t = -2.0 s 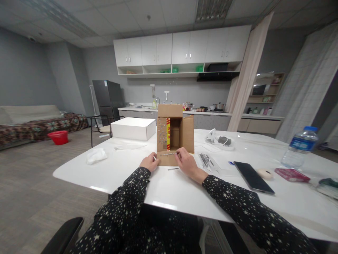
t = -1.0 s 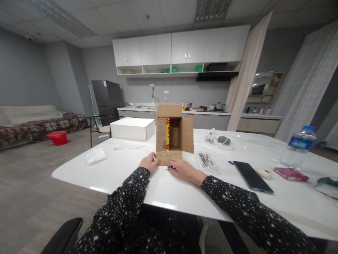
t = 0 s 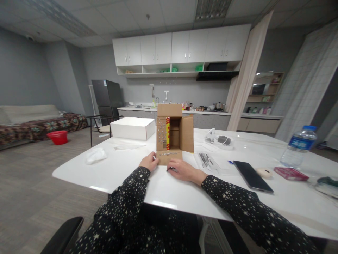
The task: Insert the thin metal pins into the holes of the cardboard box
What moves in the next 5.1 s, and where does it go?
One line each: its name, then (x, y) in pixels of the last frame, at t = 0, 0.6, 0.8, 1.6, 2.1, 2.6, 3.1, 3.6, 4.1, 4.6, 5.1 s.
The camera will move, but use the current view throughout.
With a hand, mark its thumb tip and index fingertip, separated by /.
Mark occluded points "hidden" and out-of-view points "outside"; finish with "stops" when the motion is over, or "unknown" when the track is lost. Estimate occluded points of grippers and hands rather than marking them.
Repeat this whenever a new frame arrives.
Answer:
right hand: (170, 170)/(168, 172) (168, 175)/(168, 175) (170, 175)/(169, 176) (178, 156)/(177, 154) (177, 156)/(176, 154) (177, 154)/(177, 153) (178, 154)/(177, 154) (178, 153)/(177, 153) (178, 153)/(177, 153) (178, 151)/(177, 150) (177, 153)/(176, 150)

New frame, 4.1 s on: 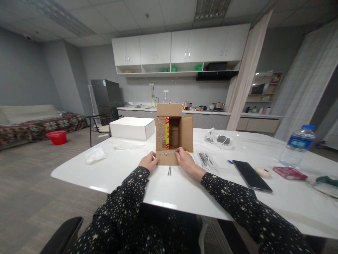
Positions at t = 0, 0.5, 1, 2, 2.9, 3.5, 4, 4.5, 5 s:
thin metal pin: hidden (175, 152) (175, 152) (171, 157) (169, 165) stops
left hand: (157, 159)/(157, 159) (156, 159)/(156, 159) (156, 159)/(156, 159) (157, 158)/(155, 159) (157, 148)/(160, 149) (155, 148)/(157, 148) stops
right hand: (177, 153)/(176, 153) (177, 151)/(176, 150) (176, 152)/(175, 150) (171, 159)/(170, 160) (169, 167)/(168, 167) (170, 167)/(168, 167) (169, 167)/(168, 167) (169, 167)/(168, 167) (171, 170)/(169, 169)

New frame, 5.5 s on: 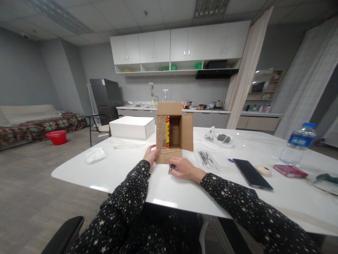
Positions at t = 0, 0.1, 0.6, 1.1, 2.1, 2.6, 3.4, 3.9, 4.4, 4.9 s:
right hand: (174, 170)/(172, 169) (174, 169)/(172, 169) (175, 170)/(173, 170) (176, 160)/(174, 158) (176, 155)/(175, 153) (175, 154)/(175, 152) (174, 153)/(175, 152) stops

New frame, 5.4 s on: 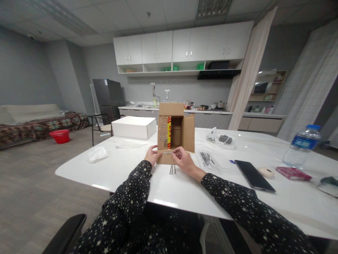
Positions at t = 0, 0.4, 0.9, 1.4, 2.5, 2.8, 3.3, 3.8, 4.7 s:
thin metal pin: (173, 153) (175, 160) (176, 165) hidden hidden hidden hidden hidden hidden
right hand: (173, 155)/(175, 154) (176, 163)/(177, 162) (178, 167)/(176, 167) (177, 173)/(175, 173) (170, 174)/(167, 169) (169, 173)/(166, 172) (168, 173)/(166, 173) (167, 173)/(166, 173) (168, 171)/(166, 170)

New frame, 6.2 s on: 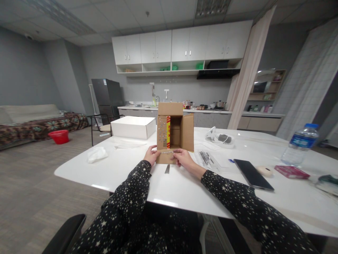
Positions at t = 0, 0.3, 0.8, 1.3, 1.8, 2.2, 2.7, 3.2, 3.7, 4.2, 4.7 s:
thin metal pin: hidden hidden hidden (173, 152) (173, 152) (171, 153) (168, 159) (164, 167) (164, 170) hidden hidden
right hand: (173, 154)/(173, 152) (174, 155)/(173, 153) (174, 155)/(174, 152) (172, 154)/(172, 151) (173, 152)/(173, 151) (171, 153)/(172, 152) (167, 159)/(169, 159) (166, 170)/(164, 169) (166, 171)/(163, 171) stops

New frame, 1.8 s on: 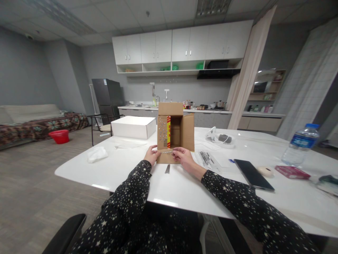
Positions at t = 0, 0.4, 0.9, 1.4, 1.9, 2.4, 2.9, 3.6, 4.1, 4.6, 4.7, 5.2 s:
thin metal pin: (173, 152) (171, 153) (169, 159) (165, 167) (164, 170) hidden hidden (166, 169) stops
right hand: (173, 152)/(174, 151) (171, 153)/(172, 152) (167, 159)/(169, 159) (166, 169)/(164, 169) (166, 171)/(164, 171) (164, 173)/(162, 172) (165, 173)/(164, 173) (168, 162)/(166, 160) (172, 156)/(172, 152) (173, 154)/(172, 153) (173, 154)/(172, 153) (172, 154)/(173, 149)

